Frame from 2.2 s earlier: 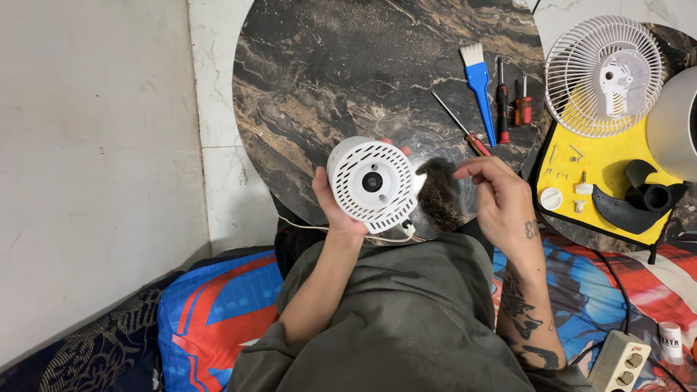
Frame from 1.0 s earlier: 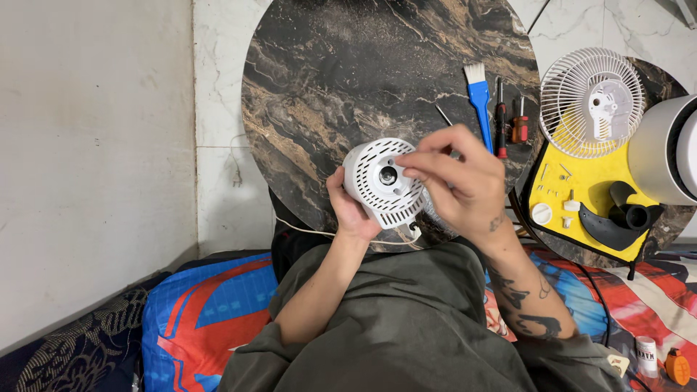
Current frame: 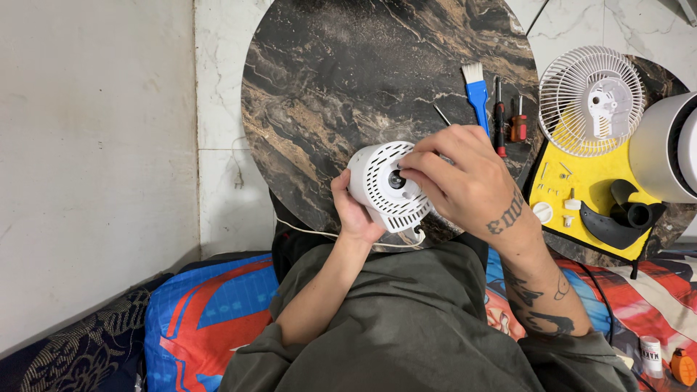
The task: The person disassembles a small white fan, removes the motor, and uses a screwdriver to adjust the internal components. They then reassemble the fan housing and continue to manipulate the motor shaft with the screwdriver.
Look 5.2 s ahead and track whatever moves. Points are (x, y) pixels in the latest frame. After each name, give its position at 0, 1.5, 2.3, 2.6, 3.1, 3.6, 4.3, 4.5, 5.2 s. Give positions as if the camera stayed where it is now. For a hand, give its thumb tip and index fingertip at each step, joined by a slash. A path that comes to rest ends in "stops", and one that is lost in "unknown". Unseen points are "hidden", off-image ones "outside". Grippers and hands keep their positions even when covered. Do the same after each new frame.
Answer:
white fan motor housing: (389, 184) (377, 184) (382, 184) (383, 182) (380, 181) (380, 182) (379, 182) (380, 184) (360, 179)
long screwdriver with red handle: (444, 119) (485, 180) (468, 182) (456, 179) (456, 175) (450, 175) (440, 180) (453, 179) (465, 178)
left hand: (342, 170)/(383, 152) (329, 171)/(362, 152) (336, 171)/(370, 153) (337, 170)/(371, 153) (335, 168)/(367, 153) (334, 168)/(369, 154) (335, 169)/(370, 155) (335, 170)/(370, 155) (321, 181)/(347, 143)
right hand: (408, 177)/(406, 163) (526, 179)/(515, 172) (510, 190)/(480, 172) (450, 190)/(470, 154) (495, 187)/(486, 151) (452, 188)/(468, 154) (462, 202)/(459, 171) (463, 180)/(474, 166) (477, 188)/(477, 169)

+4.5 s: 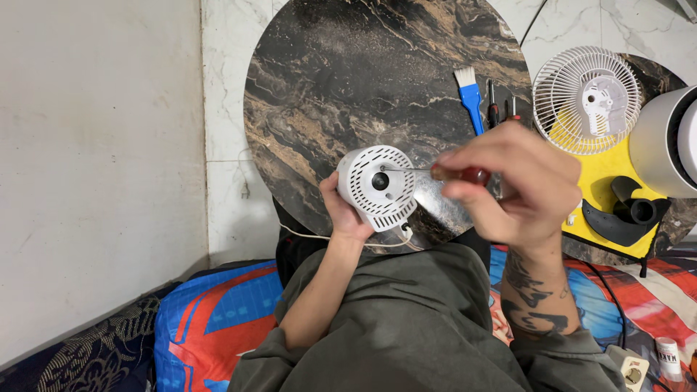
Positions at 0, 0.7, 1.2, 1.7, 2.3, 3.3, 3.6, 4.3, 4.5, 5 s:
white fan motor housing: (378, 185) (357, 180) (359, 178) (357, 175) (355, 178) (360, 179) (358, 179) (364, 179) stops
long screwdriver with red handle: (433, 171) (451, 173) (458, 172) (458, 176) (452, 172) (445, 178) (440, 179) (442, 176) stops
left hand: (334, 173)/(367, 158) (318, 183)/(344, 146) (311, 167)/(348, 145) (313, 159)/(344, 138) (312, 160)/(343, 140) (319, 159)/(350, 142) (316, 161)/(346, 142) (320, 162)/(353, 144) stops
right hand: (444, 172)/(453, 158) (465, 182)/(463, 163) (491, 179)/(476, 171) (461, 186)/(469, 164) (453, 183)/(474, 171) (462, 193)/(457, 176) (444, 184)/(448, 193) (466, 193)/(448, 177) (476, 193)/(451, 170) (465, 182)/(453, 169)

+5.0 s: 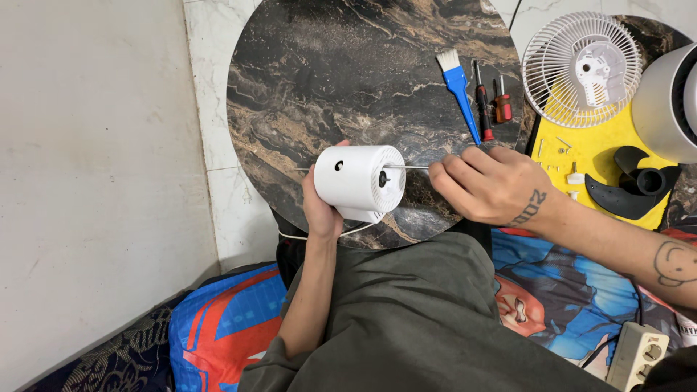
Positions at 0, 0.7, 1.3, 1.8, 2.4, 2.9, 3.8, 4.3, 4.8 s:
long screwdriver with red handle: (427, 168) (425, 167) (426, 180) (446, 166) (421, 171) (414, 161) (456, 155) (460, 161) (431, 171)
left hand: (313, 166)/(344, 145) (310, 171)/(338, 147) (310, 172)/(339, 150) (310, 172)/(338, 150) (312, 167)/(338, 145) (308, 167)/(335, 146) (312, 171)/(338, 149) (313, 175)/(343, 152) (305, 178)/(338, 155)
right hand: (452, 174)/(438, 162) (452, 173)/(442, 155) (432, 189)/(436, 186) (439, 187)/(430, 163) (427, 174)/(430, 176) (437, 180)/(432, 164) (437, 164)/(434, 153) (437, 174)/(429, 160) (443, 192)/(427, 167)

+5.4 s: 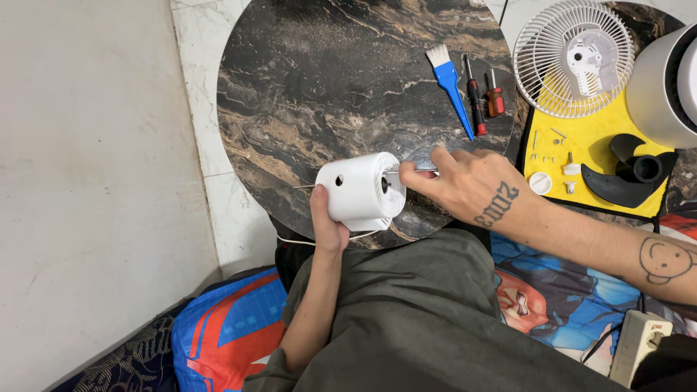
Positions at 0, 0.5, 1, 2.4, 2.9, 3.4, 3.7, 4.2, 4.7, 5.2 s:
long screwdriver with red handle: (429, 171) (405, 171) (448, 157) (456, 150) (459, 153) (466, 153) (407, 174) (423, 145) (426, 161) (404, 140)
left hand: (316, 183)/(337, 165) (318, 191)/(335, 160) (323, 185)/(336, 160) (327, 191)/(332, 157) (327, 192)/(330, 159) (336, 196)/(338, 160) (339, 194)/(334, 158) (318, 185)/(338, 154) (304, 184)/(344, 151) (316, 189)/(344, 168)
right hand: (433, 181)/(412, 165) (431, 188)/(419, 168) (423, 182)/(413, 160) (417, 178)/(413, 161) (418, 178)/(411, 155) (425, 180)/(418, 168) (411, 173)/(418, 183) (426, 155)/(435, 151) (417, 186)/(408, 136) (360, 224)/(384, 152)

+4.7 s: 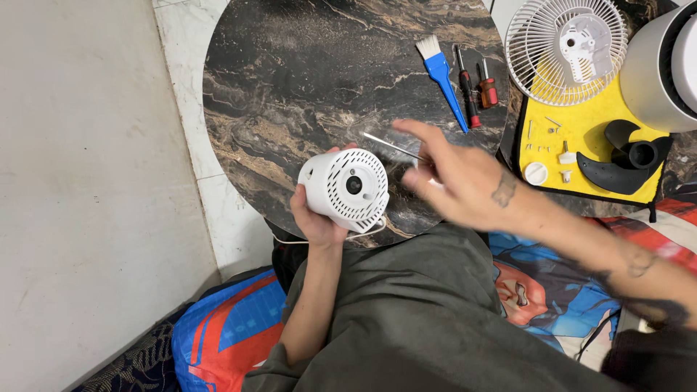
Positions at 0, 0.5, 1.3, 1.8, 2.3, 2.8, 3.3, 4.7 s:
white fan motor housing: (345, 187) (362, 183) (362, 186) (361, 189) (359, 189) (359, 192) (374, 178) (381, 181)
long screwdriver with red handle: (418, 158) (394, 138) stops
left hand: (297, 184)/(337, 149) (310, 189)/(338, 166) (302, 194)/(341, 164) (300, 192)/(347, 161) (296, 192)/(353, 153) (304, 193)/(355, 156) (330, 169)/(357, 154) (392, 207)/(351, 145)
right hand: (411, 183)/(400, 132) (355, 224)/(376, 149) (357, 228)/(378, 150) (356, 231)/(374, 150) (354, 232)/(374, 151) (355, 233)/(374, 153) (364, 212)/(393, 147) (369, 208)/(409, 156)

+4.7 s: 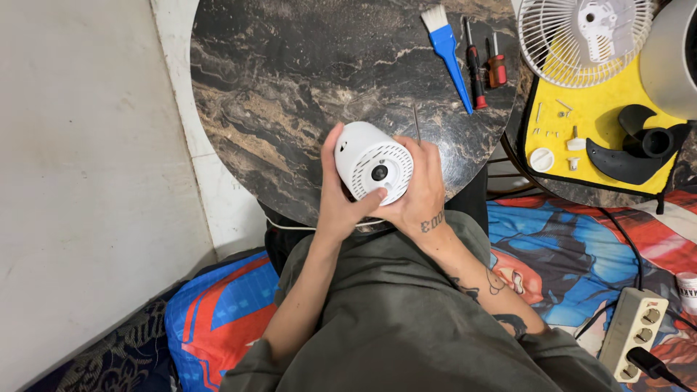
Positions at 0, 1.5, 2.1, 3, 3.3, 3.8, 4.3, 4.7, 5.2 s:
long screwdriver with red handle: (417, 128) (446, 195) (438, 198) (433, 197) (423, 193) (418, 189) (426, 189) stops
right hand: (359, 193)/(402, 139) (454, 205)/(475, 187) (444, 203)/(457, 193) (438, 201)/(452, 191) (442, 204)/(442, 186) (456, 201)/(448, 188) (436, 198)/(456, 185) (461, 198)/(467, 193) (442, 206)/(445, 192)

